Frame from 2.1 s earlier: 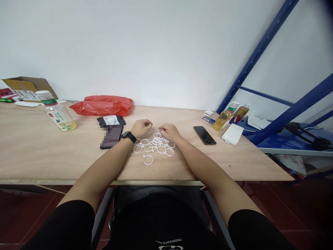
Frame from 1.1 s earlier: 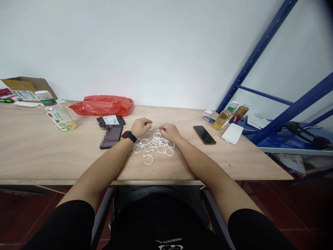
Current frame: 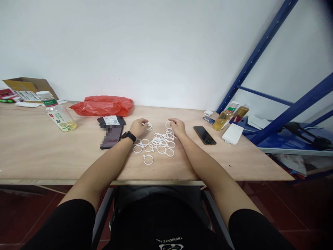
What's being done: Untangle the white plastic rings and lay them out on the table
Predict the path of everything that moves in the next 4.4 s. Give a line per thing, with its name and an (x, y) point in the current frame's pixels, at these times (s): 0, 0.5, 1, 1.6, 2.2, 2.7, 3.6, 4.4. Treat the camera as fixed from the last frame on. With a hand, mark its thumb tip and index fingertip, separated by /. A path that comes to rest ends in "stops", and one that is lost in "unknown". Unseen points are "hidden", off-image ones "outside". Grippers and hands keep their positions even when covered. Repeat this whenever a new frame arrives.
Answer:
white plastic ring: hidden hidden hidden hidden (166, 138) (166, 137) (168, 133) (169, 131)
left hand: (147, 124)/(148, 122) (147, 125)/(145, 122) (160, 133)/(161, 132) (160, 132)/(161, 131) (155, 130)/(157, 128) stops
right hand: (172, 123)/(168, 120) (167, 124)/(167, 118) (165, 135)/(162, 134) (162, 131)/(160, 130) (166, 136)/(163, 136) (169, 138)/(164, 138) (166, 132)/(164, 131) (170, 131)/(167, 130)

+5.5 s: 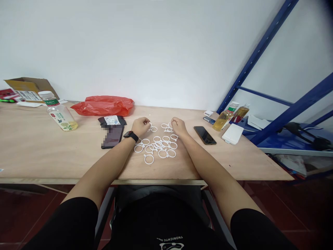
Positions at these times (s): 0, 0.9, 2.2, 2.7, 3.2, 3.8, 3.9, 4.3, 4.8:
white plastic ring: (171, 125) (166, 123) (161, 130) stops
left hand: (148, 124)/(150, 123) (149, 126)/(151, 123) (151, 127)/(152, 125) (157, 128)/(159, 125) (158, 128)/(160, 128) (156, 128)/(157, 127) stops
right hand: (174, 123)/(173, 125) (170, 125)/(167, 123) (171, 130)/(168, 128) (165, 127)/(162, 128) (161, 128)/(158, 128) (162, 128)/(160, 127) (167, 127)/(164, 126) (169, 131)/(166, 130) (172, 126)/(169, 125)

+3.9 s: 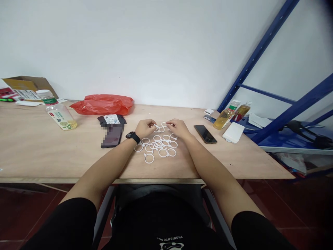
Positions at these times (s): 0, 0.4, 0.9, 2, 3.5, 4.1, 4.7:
left hand: (155, 127)/(156, 126) (153, 126)/(156, 124) (154, 126)/(156, 124) (154, 126)/(156, 125) (153, 125)/(154, 121) (159, 138)/(162, 139) (159, 139)/(159, 139)
right hand: (167, 126)/(164, 125) (169, 130)/(166, 129) (172, 125)/(169, 124) (172, 125)/(167, 125) (176, 132)/(174, 133) (176, 127)/(174, 127) (177, 126)/(174, 124)

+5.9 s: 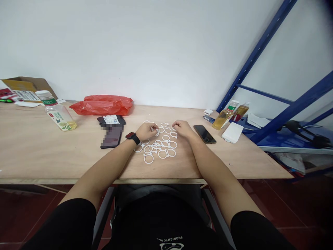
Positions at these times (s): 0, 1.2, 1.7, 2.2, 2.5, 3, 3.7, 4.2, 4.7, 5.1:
white plastic ring: (166, 138) (166, 138) (166, 138) (166, 138) (166, 138) (165, 138) (163, 137) (160, 132) stops
left hand: (156, 131)/(158, 130) (152, 128)/(155, 129) (153, 126)/(156, 124) (156, 128)/(158, 125) (166, 137)/(169, 139) (163, 138)/(164, 139) (165, 139)/(163, 139) (160, 134)/(163, 132) (158, 133)/(160, 133) (156, 133)/(159, 133)
right hand: (176, 126)/(172, 127) (178, 125)/(176, 128) (177, 123)/(173, 124) (173, 125)/(168, 124) (170, 124)/(166, 121) (179, 133)/(174, 132) (171, 136)/(170, 135) (171, 132)/(169, 133) (173, 131)/(170, 130) (173, 129)/(170, 128)

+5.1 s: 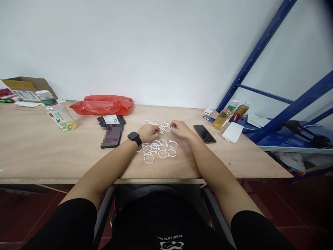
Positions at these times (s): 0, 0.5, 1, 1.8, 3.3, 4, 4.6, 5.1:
white plastic ring: (156, 143) (156, 143) (156, 143) (156, 143) (157, 141) (157, 137) stops
white plastic ring: (163, 142) (163, 142) (163, 142) (163, 142) (164, 140) (166, 134) stops
left hand: (156, 133)/(159, 133) (154, 129)/(156, 131) (152, 125)/(155, 122) (150, 142)/(152, 137) (158, 138)/(161, 137) (158, 135)/(162, 132) stops
right hand: (173, 129)/(170, 128) (174, 127)/(171, 127) (175, 125)/(171, 127) (173, 129)/(169, 127) (167, 142)/(166, 139) (166, 136)/(164, 136) (168, 134)/(165, 133) (169, 131)/(167, 132)

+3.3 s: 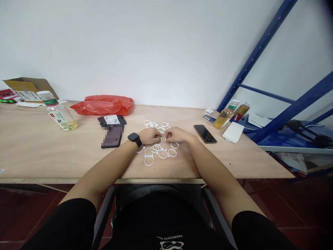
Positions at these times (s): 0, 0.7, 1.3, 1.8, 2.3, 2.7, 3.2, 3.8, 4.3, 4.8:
white plastic ring: (158, 141) (158, 137) (158, 136) (158, 135) (157, 134) (156, 133) (157, 133) (155, 131) stops
white plastic ring: (164, 140) (166, 134) stops
left hand: (159, 138)/(162, 137) (158, 135)/(162, 132) (157, 133)/(162, 131) (158, 133)/(162, 131) (157, 130)/(161, 129) (156, 129)/(159, 128) (156, 129)/(159, 128) (153, 126)/(156, 128) (154, 128)/(156, 126) (151, 145)/(154, 143)
right hand: (167, 142)/(166, 139) (167, 136)/(164, 136) (169, 134)/(165, 133) (169, 131)/(167, 133) (170, 128)/(167, 130) (172, 129)/(167, 126) (173, 141)/(172, 140) (172, 143)/(170, 141) (172, 138)/(169, 136) (172, 137)/(169, 135)

